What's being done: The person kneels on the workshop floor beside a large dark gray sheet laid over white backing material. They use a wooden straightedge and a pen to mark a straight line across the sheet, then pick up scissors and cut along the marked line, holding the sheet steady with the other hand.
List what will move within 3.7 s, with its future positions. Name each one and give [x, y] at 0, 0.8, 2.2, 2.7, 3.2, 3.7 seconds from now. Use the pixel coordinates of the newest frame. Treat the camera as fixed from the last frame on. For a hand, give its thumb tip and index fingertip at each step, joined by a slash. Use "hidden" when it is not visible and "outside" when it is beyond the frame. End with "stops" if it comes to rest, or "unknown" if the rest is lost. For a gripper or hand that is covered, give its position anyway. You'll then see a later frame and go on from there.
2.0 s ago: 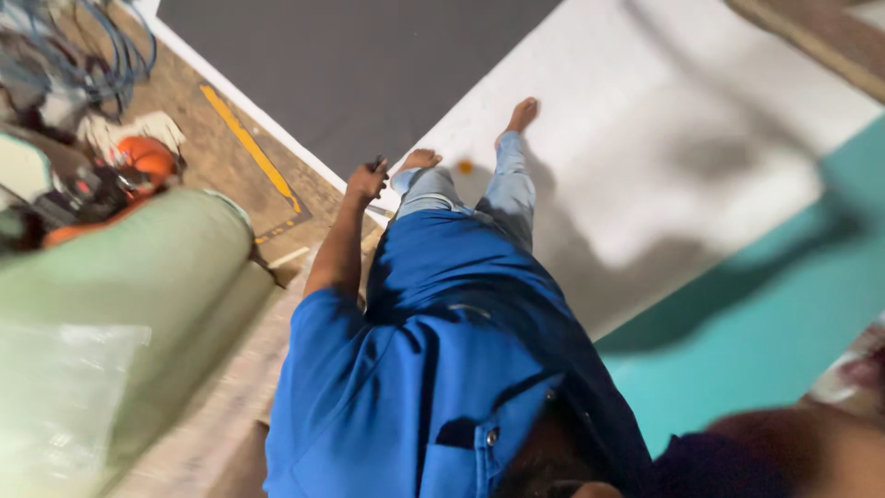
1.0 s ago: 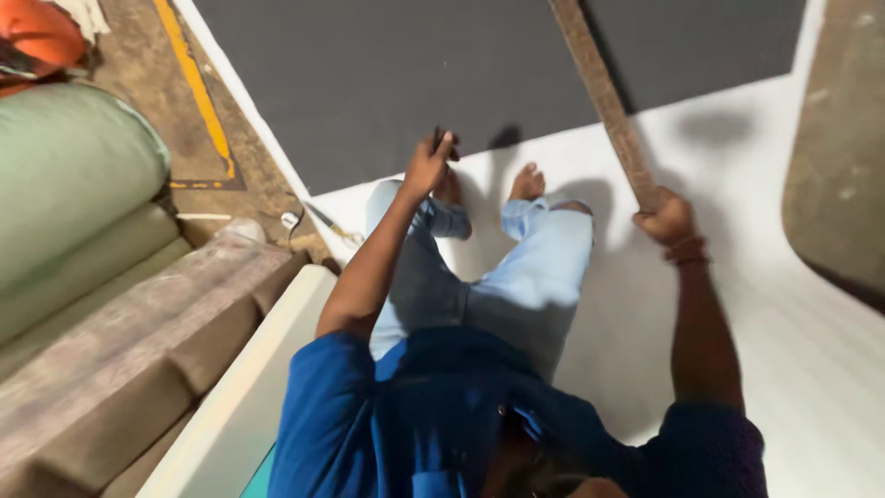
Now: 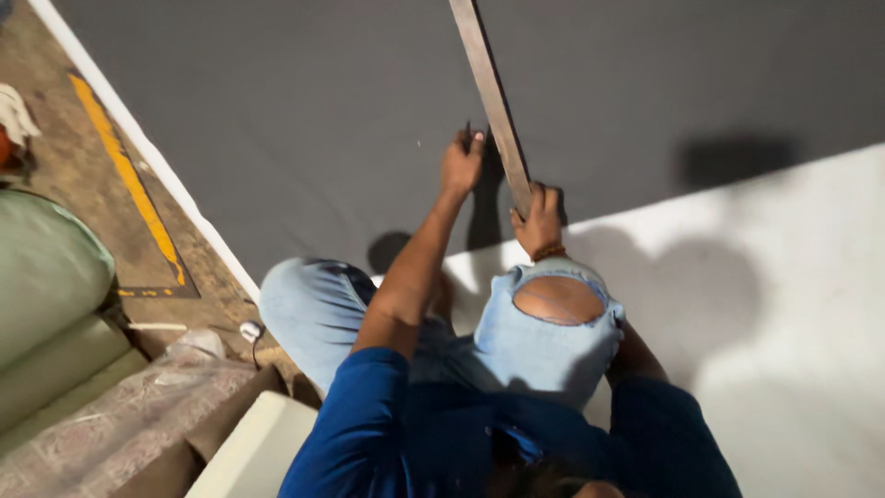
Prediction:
wooden straightedge: [488, 90] [493, 162] [466, 86] [467, 73] [471, 77] [480, 91]
black pen: [467, 137] [486, 176] [479, 134] [478, 131] [481, 131] [487, 136]
left hand: [487, 118]/[479, 120] [502, 176]/[484, 167] [512, 131]/[472, 117] [509, 136]/[473, 124] [513, 136]/[476, 126] [505, 129]/[496, 116]
right hand: [501, 197]/[527, 158] [500, 230]/[519, 215] [500, 218]/[519, 203] [501, 225]/[519, 209] [504, 227]/[521, 211] [525, 196]/[536, 183]

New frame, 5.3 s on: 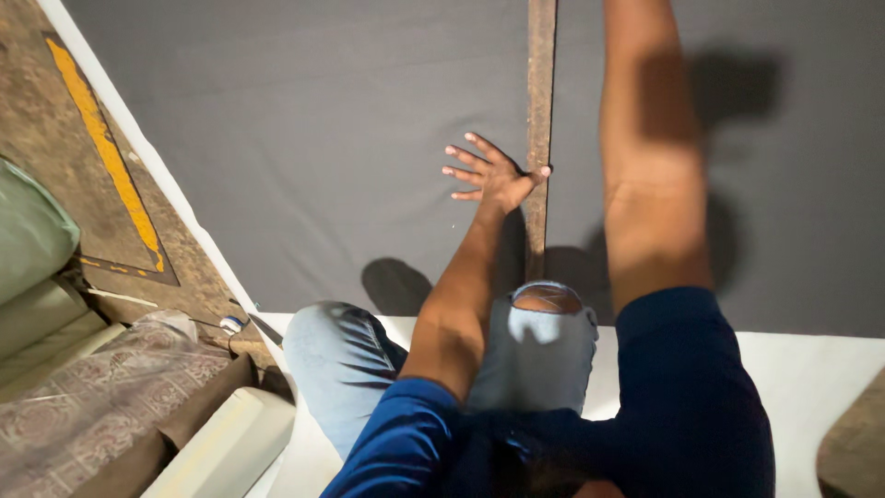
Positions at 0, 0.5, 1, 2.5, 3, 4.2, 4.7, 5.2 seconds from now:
wooden straightedge: [541, 90] [540, 154] hidden hidden [236, 249] [234, 246] [253, 286] [271, 321]
black pen: hidden [565, 217] [562, 251] [619, 257] [683, 277] [499, 204] [487, 225] [452, 267]

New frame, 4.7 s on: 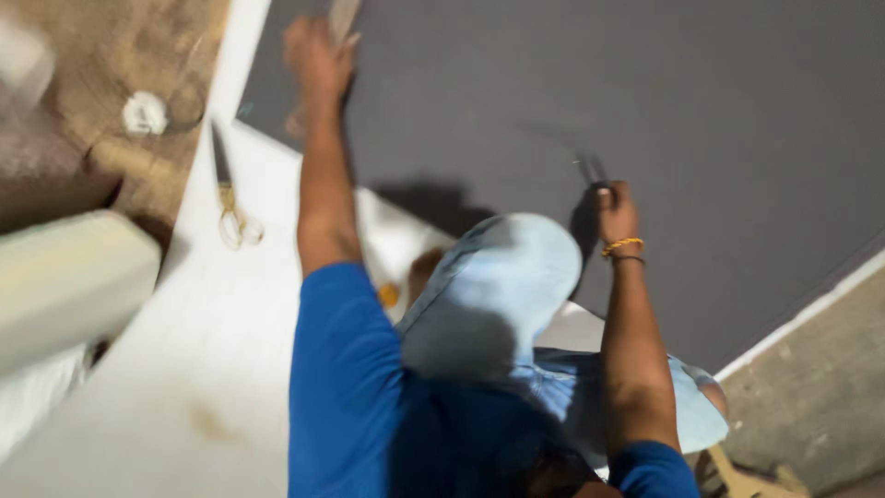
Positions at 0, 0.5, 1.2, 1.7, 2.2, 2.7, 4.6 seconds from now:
wooden straightedge: [325, 62] [297, 125] [304, 112] [308, 93] [308, 93] [308, 93] hidden
black pen: [597, 174] [552, 192] [548, 190] [552, 187] [543, 189] [560, 187] [526, 160]
right hand: [594, 170]/[603, 168] [539, 191]/[540, 193] [537, 191]/[538, 195] [545, 183]/[546, 188] [540, 184]/[538, 190] [554, 180]/[554, 186] [518, 157]/[511, 154]

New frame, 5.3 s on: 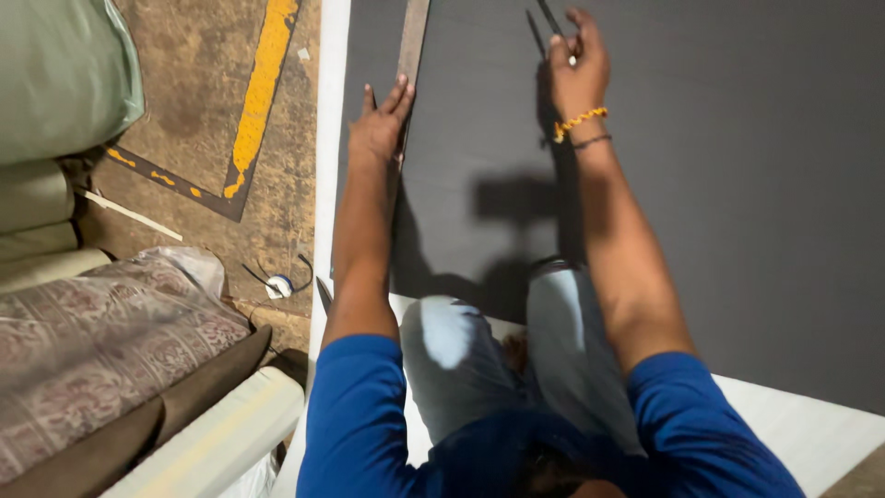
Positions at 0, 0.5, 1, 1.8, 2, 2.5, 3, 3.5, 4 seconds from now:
wooden straightedge: [413, 39] [422, 17] [420, 59] [395, 136] [387, 158] [378, 208] [373, 236] [369, 213] [298, 227]
black pen: [552, 21] hidden hidden [413, 157] [408, 203] [406, 182] [402, 279] [469, 224] [495, 238]
left hand: [397, 142]/[426, 63] [400, 159]/[423, 91] [397, 171]/[421, 108] unknown

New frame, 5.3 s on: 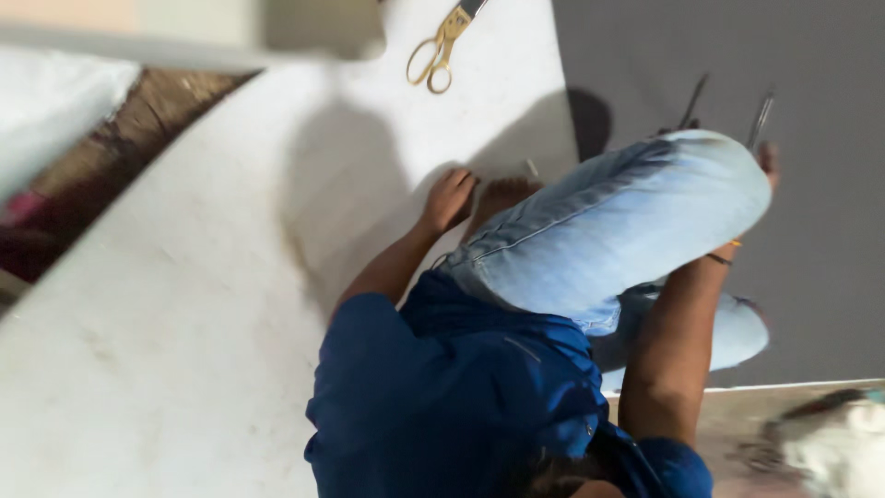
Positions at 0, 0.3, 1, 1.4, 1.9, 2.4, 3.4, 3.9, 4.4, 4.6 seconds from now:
black pen: [761, 122] [829, 137] [653, 107] [646, 100] [629, 101] [551, 90] [501, 130] stops
gold-handled scissors: [451, 30] [451, 30] [451, 30] [451, 30] [451, 30] [451, 30] outside outside [829, 194] [795, 223]
small white pen cap: [531, 167] [531, 167] [565, 92] [572, 95] [578, 106] [511, 96] hidden hidden hidden hidden
left hand: [476, 181]/[481, 171] [467, 210]/[471, 201] [570, 86]/[566, 76] [575, 94]/[570, 82] [580, 104]/[574, 96] [509, 97]/[513, 88] [490, 21]/[470, 5] [871, 74]/[863, 66] [809, 176]/[800, 168] [764, 163]/[770, 136]
right hand: [787, 151]/[782, 123] [847, 149]/[860, 124] [697, 89]/[693, 82] [680, 82]/[674, 79] [660, 86]/[648, 95] [593, 79]/[582, 80] [702, 141]/[695, 141] [826, 143]/[829, 135] [778, 203]/[780, 204] [756, 209]/[768, 211]

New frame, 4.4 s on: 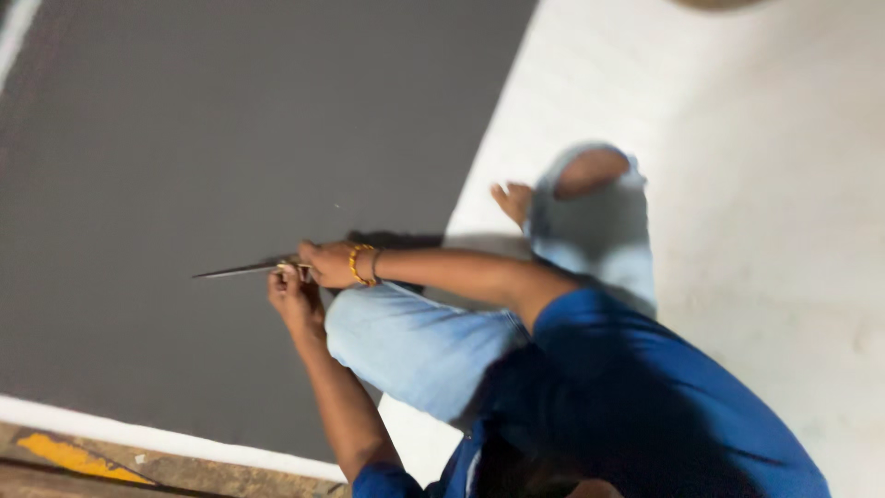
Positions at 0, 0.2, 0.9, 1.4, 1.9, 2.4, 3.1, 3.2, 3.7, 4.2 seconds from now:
gold-handled scissors: [281, 266] [307, 248] [333, 65] [374, 113] [392, 88] [400, 10] [352, 10] [351, 6] outside [481, 91]
left hand: [287, 262]/[290, 265] [307, 266]/[296, 266] [343, 287]/[278, 297] [315, 265]/[274, 273] [566, 141]/[541, 162] [423, 142]/[399, 129] [414, 121]/[396, 126] [419, 121]/[404, 128] [491, 141]/[458, 118] [369, 205]/[339, 185]
right hand: [312, 270]/[310, 257] [326, 262]/[319, 247] [349, 93]/[353, 93] [370, 131]/[351, 130] [419, 158]/[400, 136] [436, 80]/[419, 55] [384, 75]/[382, 61] [377, 71]/[375, 59] [413, 4]/outside [515, 110]/[518, 117]

